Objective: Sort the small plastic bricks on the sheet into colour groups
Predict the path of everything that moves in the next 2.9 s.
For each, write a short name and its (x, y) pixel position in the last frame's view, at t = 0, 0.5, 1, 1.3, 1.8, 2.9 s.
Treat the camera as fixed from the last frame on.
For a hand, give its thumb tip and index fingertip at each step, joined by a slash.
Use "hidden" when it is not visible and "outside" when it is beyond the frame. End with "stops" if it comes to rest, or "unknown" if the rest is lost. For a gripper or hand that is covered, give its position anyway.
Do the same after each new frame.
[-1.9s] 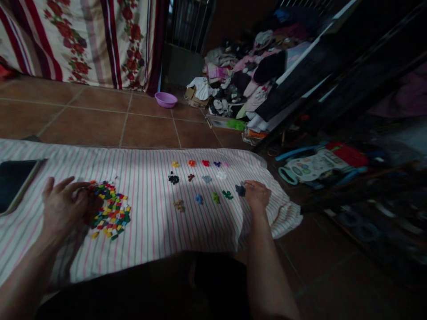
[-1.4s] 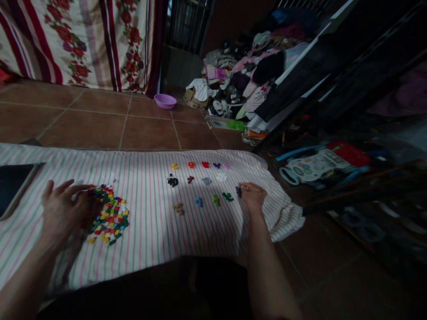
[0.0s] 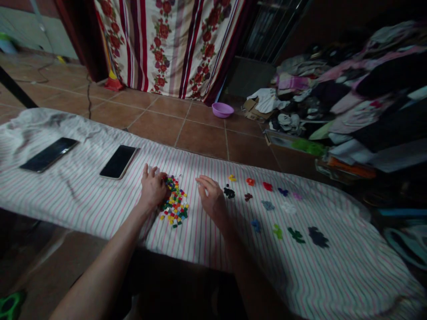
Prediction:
small dark grey brick: hidden hidden hidden (173, 176) (184, 178) (252, 185)
left hand: (162, 179)/(168, 177) (149, 179)/(157, 177) (149, 177)/(155, 177) (152, 177)/(157, 178) (156, 182)/(164, 178) (163, 184)/(165, 180)
right hand: (201, 185)/(195, 180) (178, 181)/(170, 178) (177, 180)/(167, 177) (178, 178)/(171, 176) (186, 178)/(182, 177) (254, 188)/(249, 184)

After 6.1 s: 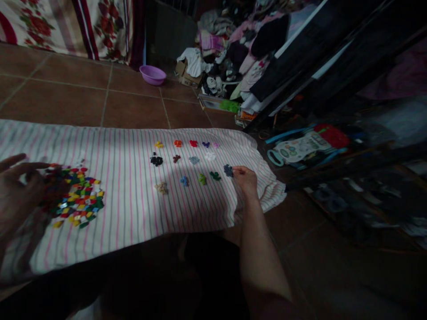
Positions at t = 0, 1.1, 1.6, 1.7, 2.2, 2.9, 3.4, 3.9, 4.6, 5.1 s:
right hand: (235, 172)/(232, 170) (168, 152)/(166, 149) (90, 174)/(73, 176) (89, 173)/(70, 174) (84, 173)/(61, 167) (98, 173)/(74, 168) (99, 174)/(78, 169) (98, 172)/(79, 167) (100, 170)/(87, 166) (93, 174)/(81, 172)

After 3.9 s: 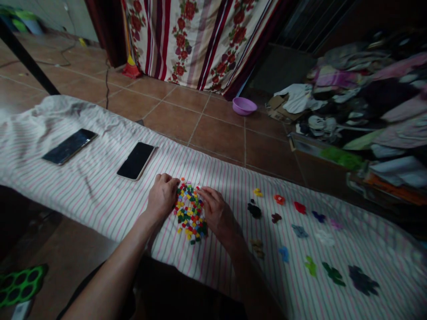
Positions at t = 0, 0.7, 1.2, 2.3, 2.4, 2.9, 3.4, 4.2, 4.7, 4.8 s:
left hand: (177, 184)/(180, 184) (171, 188)/(173, 188) (174, 192)/(176, 193) (183, 188)/(186, 188) (184, 188)/(186, 187) (180, 186)/(182, 187) (175, 190)/(176, 190) (179, 189)/(180, 189) (187, 190)/(188, 190) (190, 192)/(192, 192)

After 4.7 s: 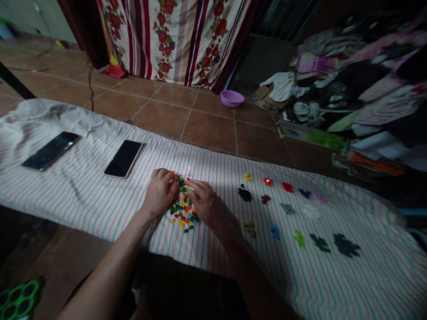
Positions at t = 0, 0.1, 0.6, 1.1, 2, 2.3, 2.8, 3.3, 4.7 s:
small brown brick: (171, 181) (174, 182) (188, 185) (237, 183) (270, 202) (269, 201) hidden hidden hidden
left hand: (176, 181)/(177, 182) (179, 183)/(181, 183) (189, 189)/(188, 186) (176, 184)/(176, 183) (174, 185)/(175, 184) (174, 184)/(173, 183) (168, 180)/(169, 179) (169, 183)/(169, 181) (164, 182)/(168, 183)
right hand: (191, 190)/(183, 183) (191, 190)/(183, 182) (190, 189)/(187, 186) (239, 185)/(234, 180) (275, 206)/(272, 205) (274, 206)/(269, 204) (272, 205)/(270, 205) (226, 188)/(220, 186) (178, 181)/(171, 175)

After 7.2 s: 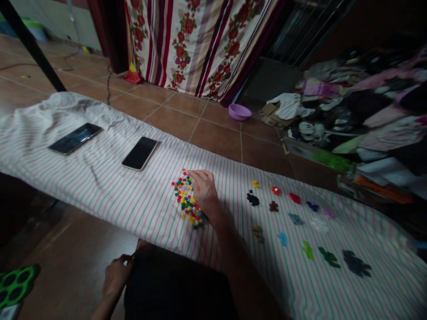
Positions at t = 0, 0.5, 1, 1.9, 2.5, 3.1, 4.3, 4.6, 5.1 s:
small dark brick: hidden hidden hidden hidden hidden hidden hidden (194, 178) (207, 181)
right hand: (194, 180)/(185, 173) (201, 183)/(193, 178) (201, 182)/(193, 179) (198, 186)/(184, 178) (194, 183)/(184, 175) (192, 182)/(182, 177) (191, 177)/(187, 176) (197, 178)/(192, 178) (208, 183)/(204, 182)

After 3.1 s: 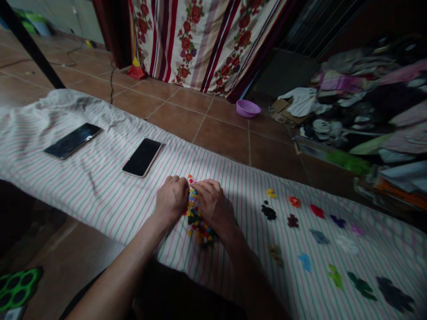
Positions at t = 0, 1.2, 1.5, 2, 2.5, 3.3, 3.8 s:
small dark brick: hidden hidden (202, 187) (217, 192) (235, 205) (279, 214) (292, 220)
right hand: (199, 192)/(188, 185) (198, 187)/(194, 185) (205, 189)/(200, 187) (218, 194)/(214, 192) (237, 207)/(232, 207) (285, 216)/(274, 213) (296, 223)/(292, 216)

